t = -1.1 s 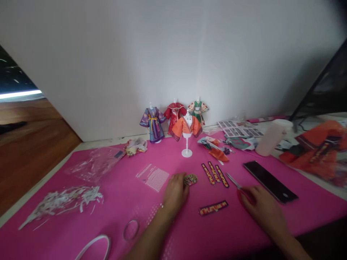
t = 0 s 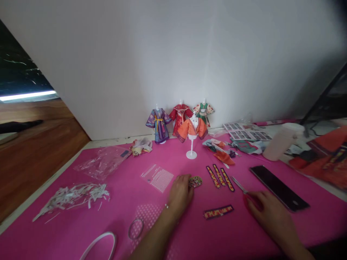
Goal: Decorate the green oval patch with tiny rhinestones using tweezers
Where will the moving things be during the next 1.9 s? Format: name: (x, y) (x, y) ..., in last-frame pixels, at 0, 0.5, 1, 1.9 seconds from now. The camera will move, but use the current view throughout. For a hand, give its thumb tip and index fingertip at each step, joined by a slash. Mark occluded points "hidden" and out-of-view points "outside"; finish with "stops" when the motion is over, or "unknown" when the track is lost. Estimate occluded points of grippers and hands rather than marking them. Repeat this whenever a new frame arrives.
left hand: (195, 185)/(192, 177) (195, 185)/(192, 177) (193, 184)/(191, 177) (187, 182)/(188, 175)

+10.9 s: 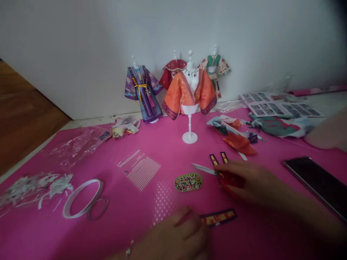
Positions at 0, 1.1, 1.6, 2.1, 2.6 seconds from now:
red-handled scissors: (218, 174) (221, 174) (221, 176) (220, 182) (224, 187)
left hand: (211, 252)/(206, 244) (179, 192)/(185, 180) (179, 193)/(184, 178) (180, 196)/(184, 177) (180, 196)/(183, 175)
right hand: (225, 178)/(211, 171) (230, 179)/(215, 173) (229, 184)/(214, 175) (233, 188)/(215, 181) (222, 192)/(215, 180)

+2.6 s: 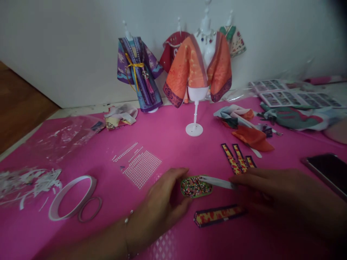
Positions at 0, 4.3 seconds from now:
left hand: (184, 195)/(188, 173) (182, 189)/(187, 182)

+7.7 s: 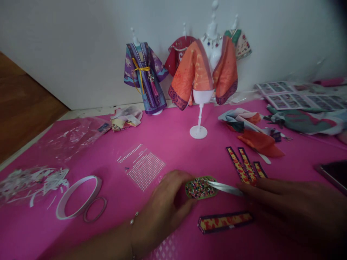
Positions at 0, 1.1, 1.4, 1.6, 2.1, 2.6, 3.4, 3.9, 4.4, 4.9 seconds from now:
red-handled scissors: (242, 194) (243, 195) (243, 195) (243, 195) (244, 200) (244, 207) (245, 196) (243, 197) (238, 203) (238, 202)
green oval rhinestone patch: (201, 188) (202, 189) (202, 188) (202, 189) (201, 189) (203, 189) (201, 189) (202, 189) (205, 192) (206, 193)
left hand: (194, 194)/(197, 184) (194, 195)/(198, 183) (195, 194)/(198, 183) (195, 195)/(198, 183) (190, 194)/(196, 184) (193, 205)/(199, 209) (186, 192)/(194, 186) (191, 195)/(198, 186) (199, 198)/(203, 188) (198, 200)/(203, 190)
right hand: (256, 197)/(233, 192) (259, 196)/(235, 190) (256, 196)/(236, 191) (259, 199)/(235, 193) (261, 206)/(235, 201) (262, 207)/(237, 208) (261, 202)/(238, 199) (260, 204)/(234, 197) (260, 210)/(233, 202) (255, 208)/(234, 202)

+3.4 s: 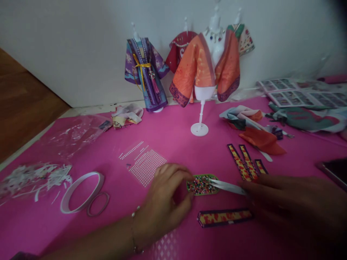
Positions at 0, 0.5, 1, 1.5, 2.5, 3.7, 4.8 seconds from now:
red-handled scissors: (245, 192) (243, 193) (239, 198) (238, 198) (243, 215) (240, 219) (240, 218)
left hand: (187, 188)/(195, 182) (192, 190)/(199, 182) (199, 194)/(203, 184) (199, 196)/(204, 186) (192, 194)/(200, 183) (196, 213)/(206, 186) (197, 213)/(205, 184)
right hand: (261, 198)/(238, 195) (260, 199)/(234, 193) (260, 205)/(233, 198) (255, 204)/(234, 198) (280, 231)/(237, 213) (260, 221)/(236, 211) (268, 228)/(230, 217)

